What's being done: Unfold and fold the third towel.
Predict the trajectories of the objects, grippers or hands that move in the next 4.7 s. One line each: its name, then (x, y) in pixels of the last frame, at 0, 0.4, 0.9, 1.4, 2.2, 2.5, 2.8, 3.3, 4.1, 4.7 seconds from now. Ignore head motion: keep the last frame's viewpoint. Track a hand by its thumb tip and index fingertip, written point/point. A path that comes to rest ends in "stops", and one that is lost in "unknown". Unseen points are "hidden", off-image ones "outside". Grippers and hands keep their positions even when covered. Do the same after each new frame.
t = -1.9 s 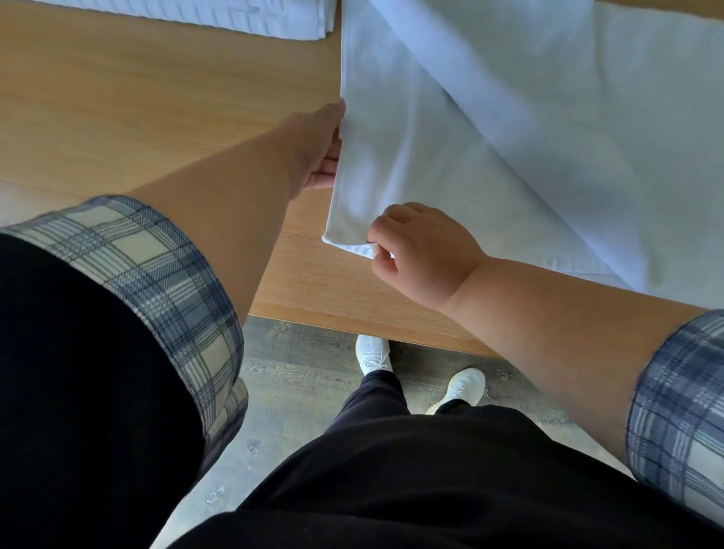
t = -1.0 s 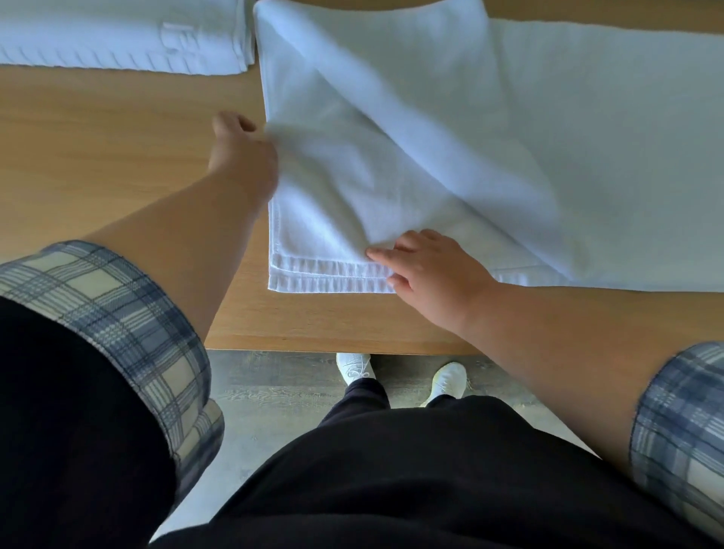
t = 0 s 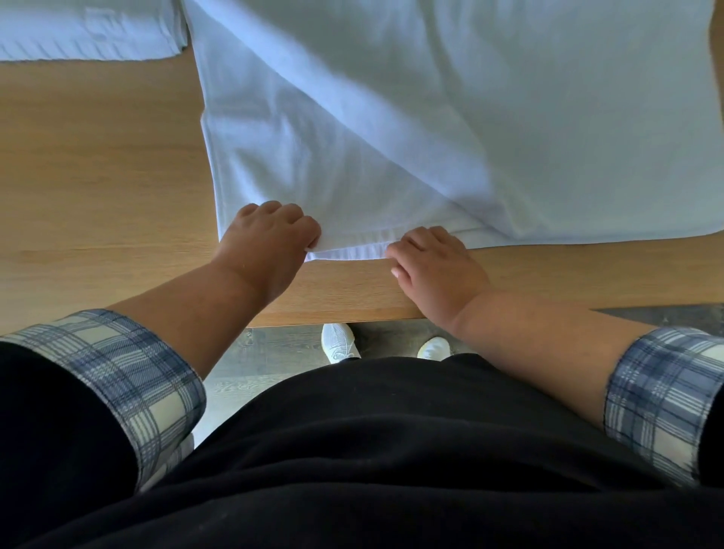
white towel with embossed logo: (458, 113) (450, 122) (448, 127) (450, 147) (440, 133) (442, 138) (442, 128) (435, 146) (473, 152) (492, 130)
left hand: (292, 247)/(303, 244) (303, 256)/(310, 257) (283, 246)/(283, 240) (301, 210)/(294, 171) (162, 133)/(188, 146) (200, 204)/(197, 201) (201, 216)/(185, 198) (149, 181)/(225, 203) (247, 108)/(225, 97) (277, 176)/(278, 168)
right hand: (401, 269)/(392, 254) (393, 277)/(380, 237) (412, 264)/(393, 227) (404, 62)/(410, 39) (280, 134)/(251, 119) (263, 243)/(222, 221) (302, 174)/(289, 131) (260, 218)/(233, 207) (328, 207)/(325, 148) (357, 197)/(335, 179)

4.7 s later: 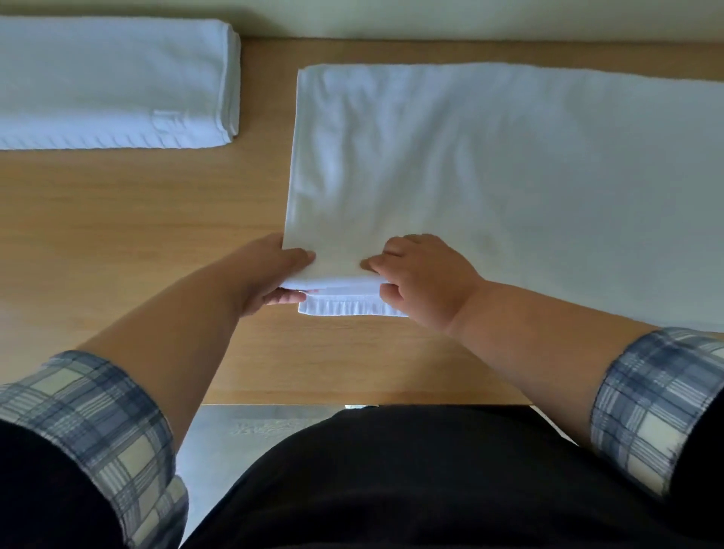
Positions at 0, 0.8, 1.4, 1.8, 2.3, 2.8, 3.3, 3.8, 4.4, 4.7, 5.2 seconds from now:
white towel with embossed logo: (520, 192) (511, 218) (507, 204) (498, 201) (460, 229) (460, 229) (460, 229) (460, 229) (444, 211) (413, 208) (432, 212)
left hand: (312, 256)/(313, 247) (423, 159)/(421, 119) (413, 236)/(414, 187) (419, 286)/(431, 229) (439, 304)/(448, 283) (647, 221)/(649, 177) outside outside outside outside outside
right hand: (388, 281)/(367, 262) (411, 227)/(421, 181) (419, 227)/(422, 184) (562, 256)/(602, 234) (639, 248)/(693, 244) outside outside outside outside outside outside

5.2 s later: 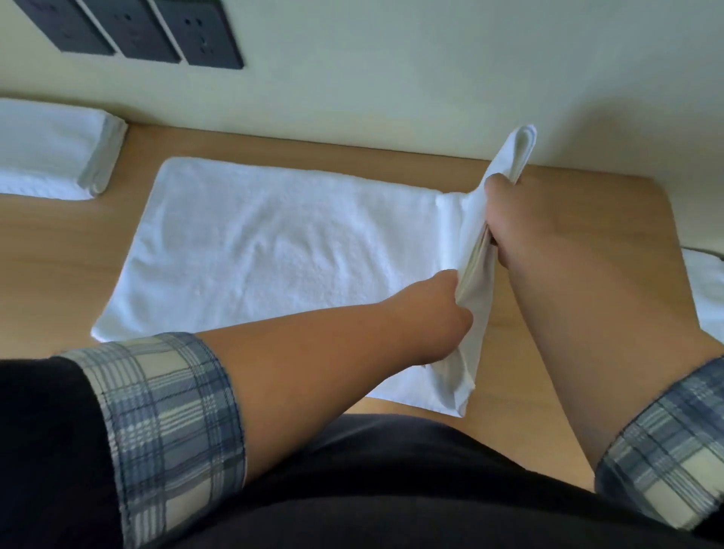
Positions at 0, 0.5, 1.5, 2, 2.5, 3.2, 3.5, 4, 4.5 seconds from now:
white towel with embossed logo: (317, 272) (301, 256) (286, 272) (294, 264) (296, 265) (281, 261) (283, 264) (268, 256) (268, 256)
left hand: (456, 305)/(464, 290) (171, 313)/(199, 280) (107, 328)/(129, 280) (212, 285)/(197, 238) (173, 275)/(156, 270) (270, 289)/(268, 243) (267, 200)/(264, 165) (227, 283)/(217, 241) (241, 234)/(239, 194)
right hand: (493, 186)/(483, 194) (215, 134)/(204, 142) (198, 210)/(202, 194) (273, 284)/(303, 245) (360, 250)/(380, 244) (278, 286)/(301, 243) (281, 282)/(304, 244) stops

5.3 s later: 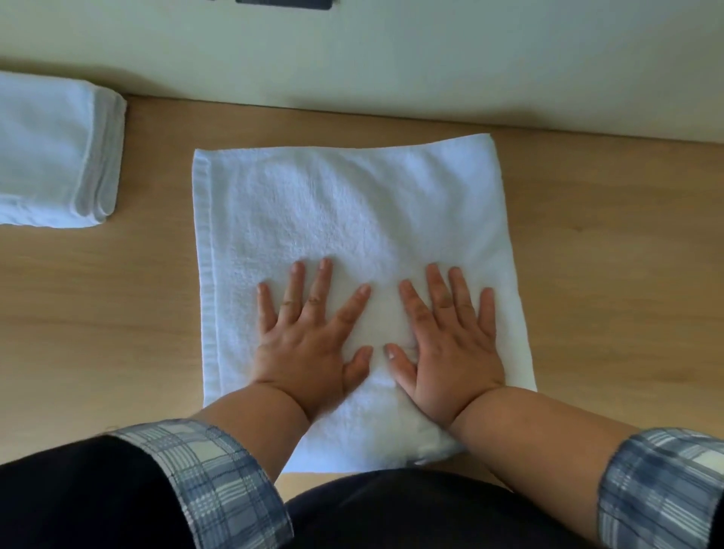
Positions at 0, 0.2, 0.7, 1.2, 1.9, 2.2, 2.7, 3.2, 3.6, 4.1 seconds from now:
white towel with embossed logo: (360, 294) (360, 294) (360, 294) (360, 294) (360, 294) (360, 304) (363, 305) (339, 369) (293, 469) (303, 411)
left hand: (367, 347)/(362, 284) (367, 345)/(361, 282) (364, 345)/(359, 282) (364, 341)/(361, 280) (329, 465)/(326, 404) (279, 432)/(284, 419) (241, 424)/(286, 383) (172, 464)/(240, 423) (107, 520)/(117, 498) (51, 418)/(97, 322)
right hand: (388, 346)/(405, 283) (381, 320)/(389, 264) (391, 185)/(404, 136) (435, 200)/(464, 154) (404, 457)/(423, 363) (442, 448)/(478, 366) (498, 427)/(482, 377) (480, 512)/(485, 472) outside (540, 451)/(528, 423)

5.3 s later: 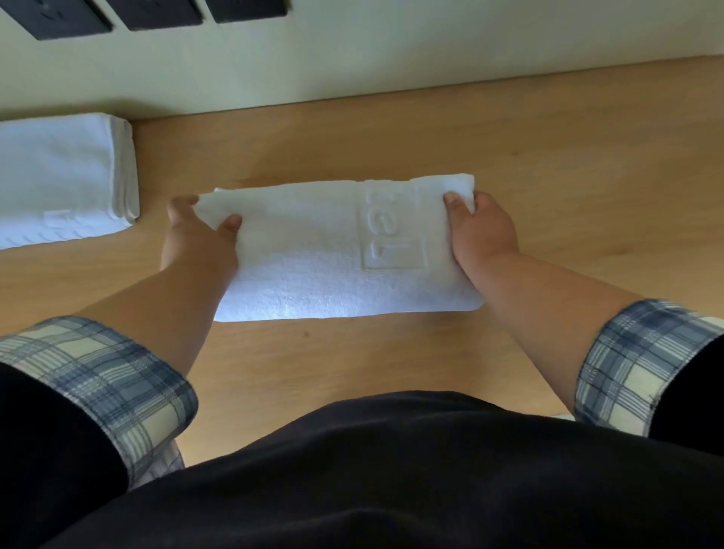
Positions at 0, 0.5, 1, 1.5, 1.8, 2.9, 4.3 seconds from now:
left hand: (232, 211)/(195, 198) (379, 232)/(372, 183) (363, 217)/(357, 169) (355, 217)/(346, 172) (336, 209)/(339, 171) (318, 236)/(313, 184) (272, 319)/(247, 243)
right hand: (454, 189)/(455, 199) (453, 192)/(464, 206) (372, 220)/(380, 178) (359, 224)/(375, 178) (359, 222)/(375, 178) (361, 218)/(377, 177) (428, 322)/(443, 237)

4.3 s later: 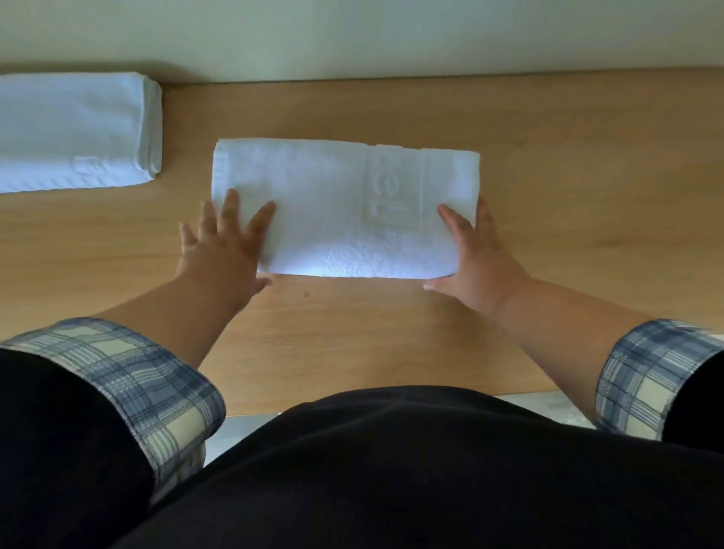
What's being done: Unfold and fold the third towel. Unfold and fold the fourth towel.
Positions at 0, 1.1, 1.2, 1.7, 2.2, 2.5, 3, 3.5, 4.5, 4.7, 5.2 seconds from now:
white towel with embossed logo: (347, 211) (340, 213) (340, 215) (281, 193) outside outside outside outside outside outside hidden
left hand: (277, 274)/(261, 194) (252, 210)/(245, 194) (248, 206)/(244, 199) (152, 200)/(136, 174) outside outside outside outside (35, 185)/(74, 67) (220, 386)/(246, 207) outside
right hand: (424, 288)/(445, 208) (425, 218)/(429, 198) (426, 214)/(430, 199) (394, 183)/(390, 149) (71, 92)/(70, 47) outside (80, 83)/(64, 54) outside (198, 203)/(295, 145) (462, 455)/(595, 377) outside

